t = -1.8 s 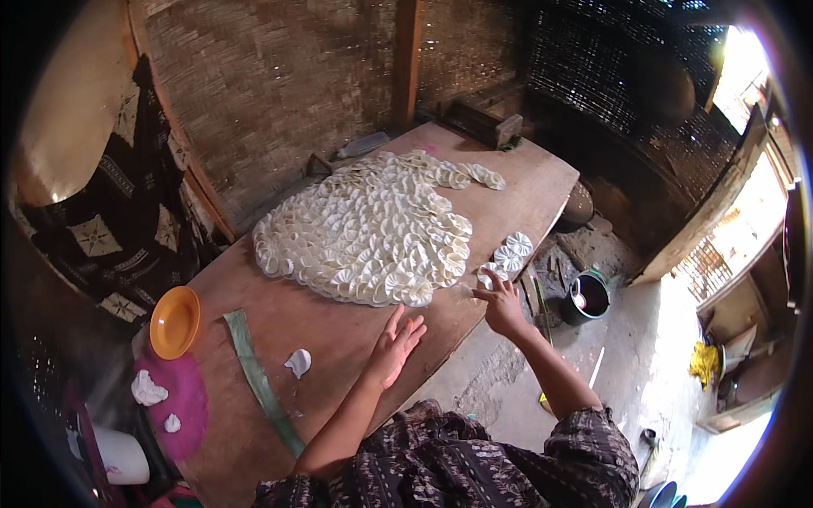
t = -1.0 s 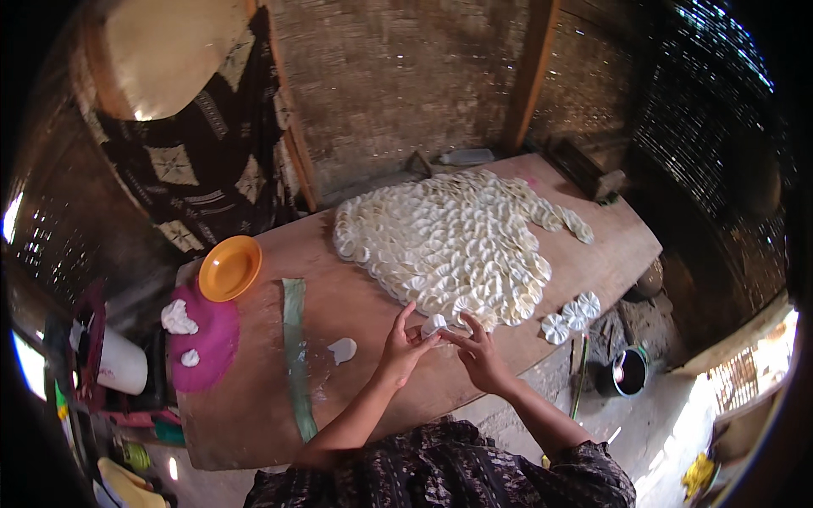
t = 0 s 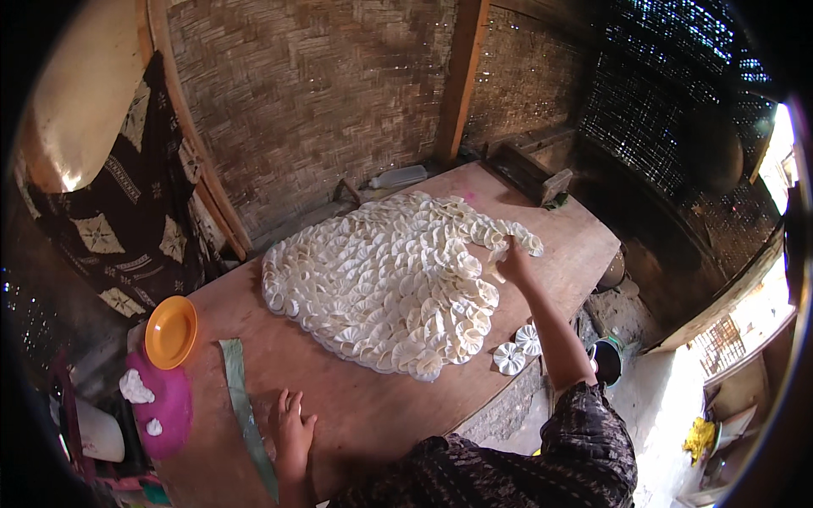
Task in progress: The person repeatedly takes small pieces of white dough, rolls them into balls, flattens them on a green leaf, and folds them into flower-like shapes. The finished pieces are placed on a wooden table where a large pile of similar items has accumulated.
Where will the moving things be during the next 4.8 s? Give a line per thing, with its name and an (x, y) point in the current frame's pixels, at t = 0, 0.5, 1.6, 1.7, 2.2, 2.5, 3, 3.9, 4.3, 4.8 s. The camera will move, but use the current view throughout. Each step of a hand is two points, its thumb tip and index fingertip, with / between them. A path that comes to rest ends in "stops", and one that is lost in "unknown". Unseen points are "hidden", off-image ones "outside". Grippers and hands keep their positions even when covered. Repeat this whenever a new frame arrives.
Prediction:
white dough lump: (275, 409) (265, 405) (260, 438) (262, 435) (288, 407) (290, 397) (277, 343) (258, 407) (299, 398) (294, 400)
clear plastic sheet: hidden hidden (224, 447) (209, 437) (245, 429) (245, 418) (229, 365) (211, 436) (206, 476) (206, 476)
left hand: (312, 417)/(298, 394) (254, 408)/(247, 392) (235, 418)/(248, 410) (237, 413)/(259, 401) (316, 470)/(302, 446) (324, 477)/(306, 451) (320, 477)/(304, 451) (228, 420)/(238, 409) (226, 417)/(235, 414) (251, 427)/(250, 420)
right hand: (495, 261)/(504, 236) (489, 265)/(498, 242) (233, 411)/(236, 406) (250, 445)/(259, 430) (276, 419)/(286, 396) (283, 418)/(283, 388) (262, 353)/(272, 334) (244, 414)/(265, 409) (281, 402)/(292, 391) (258, 427)/(257, 420)

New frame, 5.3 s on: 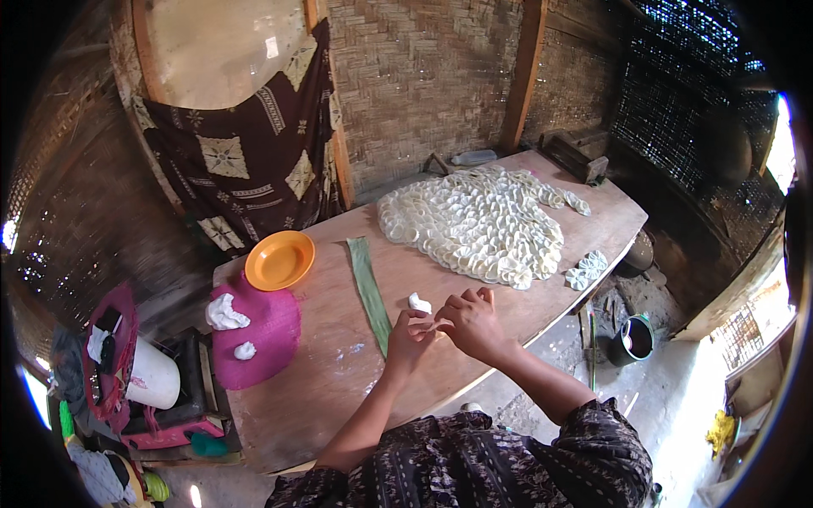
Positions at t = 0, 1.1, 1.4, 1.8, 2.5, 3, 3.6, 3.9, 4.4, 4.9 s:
pleated dough flower: (577, 279) (577, 279) (577, 279) (577, 279) (546, 293) (526, 285) (525, 288) (522, 284) (561, 208) hidden
left hand: (433, 329)/(424, 313) (523, 309)/(522, 313) (534, 303)/(530, 308) (534, 293)/(528, 293) (522, 277)/(528, 286) (529, 290)/(509, 274) (527, 295)/(514, 271) (523, 289)/(508, 265) (446, 295)/(429, 271) (412, 315)/(399, 305)
right hand: (447, 325)/(440, 320) (543, 323)/(541, 311) (591, 290)/(580, 282) (586, 294)/(573, 285) (563, 299)/(550, 289) (555, 296)/(535, 286) (536, 294)/(535, 261) (532, 286)/(531, 254) (557, 214)/(557, 204) (552, 218)/(552, 212)

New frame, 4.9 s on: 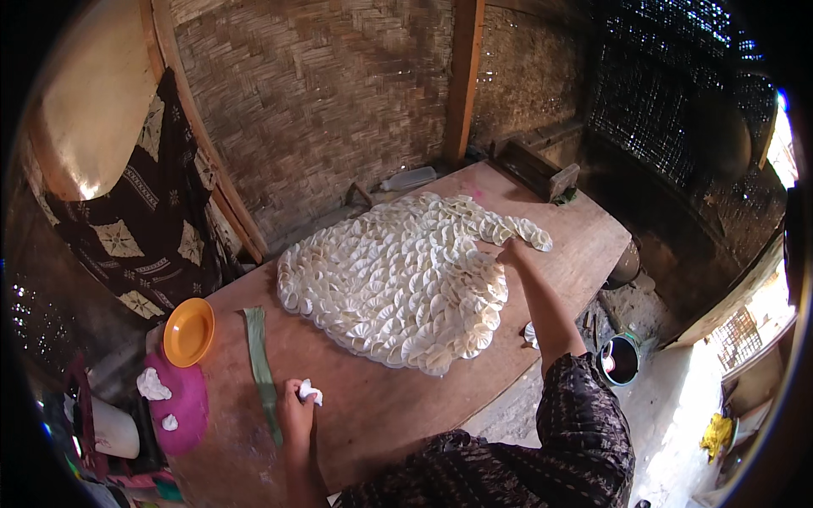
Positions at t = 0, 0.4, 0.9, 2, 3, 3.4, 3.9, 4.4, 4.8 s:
white dough lump: (310, 392) (345, 402) (272, 436) hidden (165, 461) (155, 433) (154, 417) (139, 434) (124, 451)
left hand: (314, 396)/(298, 385) (350, 398)/(337, 383) (189, 419)/(170, 403) (175, 394)/(184, 397) (145, 451)/(162, 462) (145, 444)/(151, 430) (152, 415)/(162, 395) (147, 420)/(152, 399) (154, 433)/(151, 404)
right hand: (503, 253)/(504, 244) (376, 329)/(355, 356) (275, 393)/(280, 411) (160, 359)/(173, 379) (208, 364)/(205, 335) (215, 366)/(215, 342) (181, 437)/(176, 413) (143, 415)/(149, 417) (155, 493)/(133, 454)

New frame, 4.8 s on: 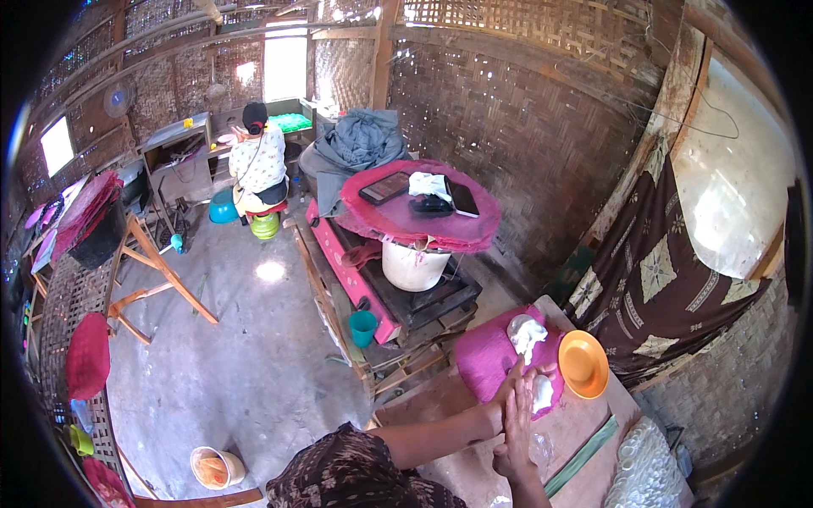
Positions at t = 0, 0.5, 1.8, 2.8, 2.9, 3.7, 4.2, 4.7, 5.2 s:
white dough lump: (541, 394) (538, 420) hidden (501, 423) (506, 428) (558, 484) (540, 490) (567, 462) (565, 470)
clear plastic sheet: (539, 451) (539, 451) (539, 451) (550, 486) (569, 481) (561, 468) (521, 483) (544, 455) (534, 451)
left hand: (536, 397)/(556, 380) (531, 399)/(545, 378) (528, 490)/(550, 473) (531, 398)/(542, 412) (533, 405)/(543, 419) outside outside outside (568, 444)/(583, 407)
right hand: (499, 445)/(512, 382) (537, 449)/(533, 387) outside/(568, 443) (562, 473)/(567, 466) (577, 474)/(580, 466) (565, 476)/(573, 472) (525, 497)/(559, 482) (561, 461)/(586, 450) (581, 437)/(609, 430)

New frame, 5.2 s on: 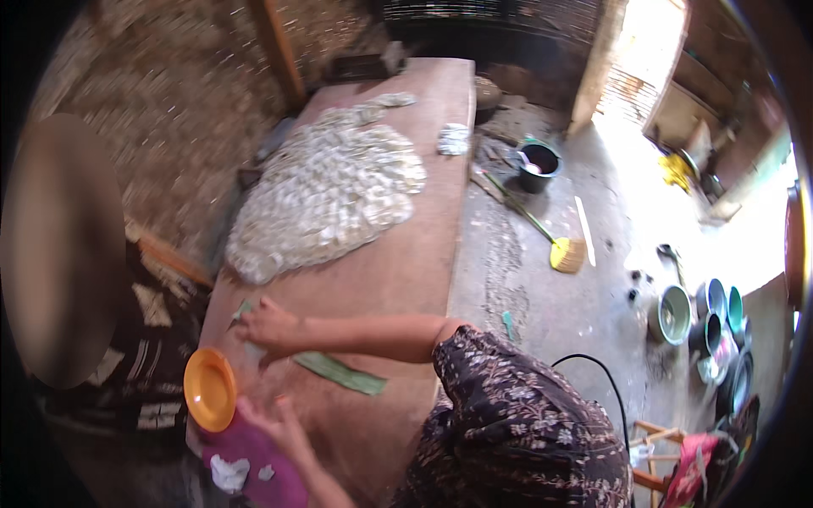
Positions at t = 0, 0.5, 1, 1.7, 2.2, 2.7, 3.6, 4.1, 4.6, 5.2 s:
white dough lump: (310, 346) (320, 357) (331, 371) (333, 341) stops
clear plastic sheet: (308, 391) (315, 421) stops
pleated dough flower: (453, 133) (453, 133) (453, 133) (453, 133) (453, 133) (453, 133) (453, 133) (442, 121) (399, 193) (371, 159)
small folded dough piece: hidden hidden hidden (326, 383) (365, 319) (410, 244) hidden hidden hidden hidden
left hand: (280, 399)/(239, 398) (279, 383)/(263, 371) (335, 392)/(331, 387) (308, 398)/(314, 386) (369, 351)/(363, 339) (409, 253)/(407, 240) (400, 233)/(403, 225) (383, 178)/(377, 175) (369, 191)/(381, 189) (391, 243)/(358, 224)
right hand: (267, 368)/(244, 336) (327, 317)/(323, 308) (325, 364)/(323, 357) (333, 360)/(326, 365) (378, 346)/(355, 344) (441, 230)/(412, 230) (471, 135)/(455, 136) (465, 124)/(443, 123) (427, 186)/(398, 179) (379, 163)/(364, 144)

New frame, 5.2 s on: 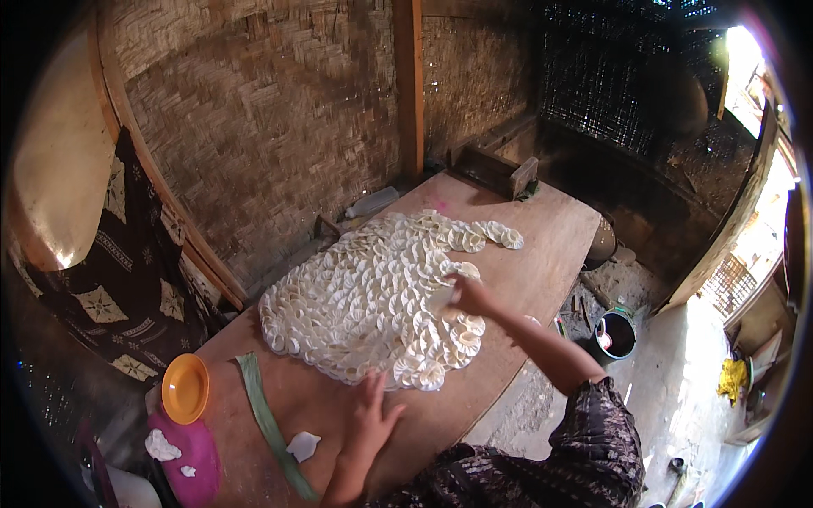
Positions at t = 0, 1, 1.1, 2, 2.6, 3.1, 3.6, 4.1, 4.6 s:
white dough lump: (304, 446) (303, 458) (275, 469) (281, 447) (313, 442) (286, 393) (280, 422) (269, 438) (302, 436)
clear plastic sheet: (243, 486) (243, 486) (243, 486) (262, 470) (299, 464) (266, 414) (290, 449) (240, 477) (240, 477)
left hand: (402, 406)/(381, 375) (305, 454)/(292, 456) (272, 463)/(263, 465) (273, 469)/(270, 455) (345, 504)/(330, 481) (343, 506)/(331, 484) (250, 443)/(242, 429) (256, 452)/(261, 444) (234, 455)/(251, 450)
right hand: (447, 307)/(444, 277) (302, 396)/(298, 378) (285, 442)/(282, 416) (274, 456)/(283, 447) (309, 462)/(313, 422) (279, 408)/(283, 374) (266, 433)/(285, 410) (266, 429)/(281, 427) (287, 442)/(291, 441)

